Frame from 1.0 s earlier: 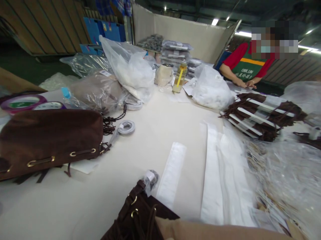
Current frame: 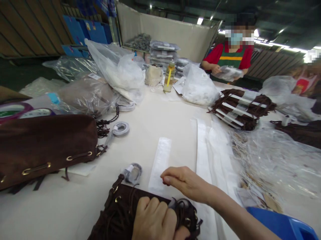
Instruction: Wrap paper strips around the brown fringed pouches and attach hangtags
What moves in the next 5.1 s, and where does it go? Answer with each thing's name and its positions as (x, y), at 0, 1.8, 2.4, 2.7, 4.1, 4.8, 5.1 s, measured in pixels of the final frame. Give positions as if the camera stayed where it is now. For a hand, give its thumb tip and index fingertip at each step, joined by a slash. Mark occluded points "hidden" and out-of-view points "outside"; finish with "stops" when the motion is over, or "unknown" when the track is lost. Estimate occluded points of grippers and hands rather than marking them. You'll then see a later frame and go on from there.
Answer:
brown fringed pouch: (143, 219) outside (125, 223) (125, 222) (126, 219) (121, 226) (120, 233)
translucent white paper strip: (160, 164) (160, 164) (154, 169) (154, 168) (149, 170) (155, 165) (157, 170)
left hand: (185, 220)/(170, 223) (171, 218)/(159, 213) (177, 224)/(159, 208) (173, 222)/(159, 208) (176, 217)/(159, 207) (178, 226)/(159, 209) (179, 228)/(161, 210)
right hand: (162, 183)/(158, 192) (168, 219)/(161, 212) (164, 160)/(161, 162) (163, 157)/(162, 155) (160, 157)/(160, 159) (163, 152)/(167, 149) (164, 150)/(170, 151)

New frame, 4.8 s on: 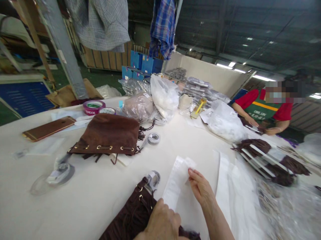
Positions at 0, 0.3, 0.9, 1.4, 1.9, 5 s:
brown fringed pouch: (140, 222) (140, 227) (152, 228) outside outside hidden
translucent white paper strip: (181, 179) (184, 184) (213, 163) outside outside hidden
left hand: outside/(175, 225) outside/(177, 225) (196, 229)/(182, 202) outside outside unknown
right hand: (189, 170)/(192, 169) (193, 169)/(195, 171) (208, 160)/(210, 163) outside outside unknown

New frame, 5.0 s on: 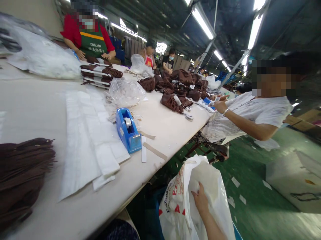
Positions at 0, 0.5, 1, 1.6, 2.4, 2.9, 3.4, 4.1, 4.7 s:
white rectangular padding sheet: hidden hidden hidden outside (3, 223) (8, 222) (13, 222) stops

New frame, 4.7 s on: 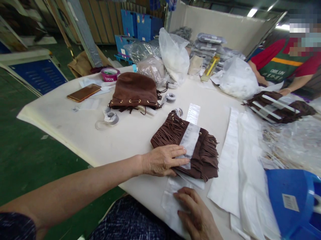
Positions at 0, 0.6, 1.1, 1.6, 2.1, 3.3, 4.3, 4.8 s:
brown fringed pouch: (186, 147) (186, 147) (186, 147) (187, 145) (187, 139) (190, 142) (186, 143) (187, 144)
left hand: (174, 176)/(187, 161) (175, 176)/(187, 161) (180, 169)/(188, 159) (180, 165)/(189, 161) (188, 166)/(188, 138) (189, 161)/(193, 152) (176, 154)/(196, 156) unknown
right hand: (184, 212)/(174, 198) (180, 202)/(173, 195) unknown

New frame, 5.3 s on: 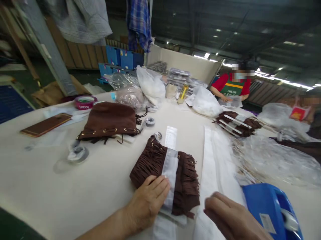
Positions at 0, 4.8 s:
brown fringed pouch: (167, 177) (169, 156)
translucent white paper strip: (169, 175) (175, 156)
left hand: (163, 197)/(173, 187) (153, 139)/(152, 136)
right hand: (198, 200)/(202, 216) (175, 160)/(175, 152)

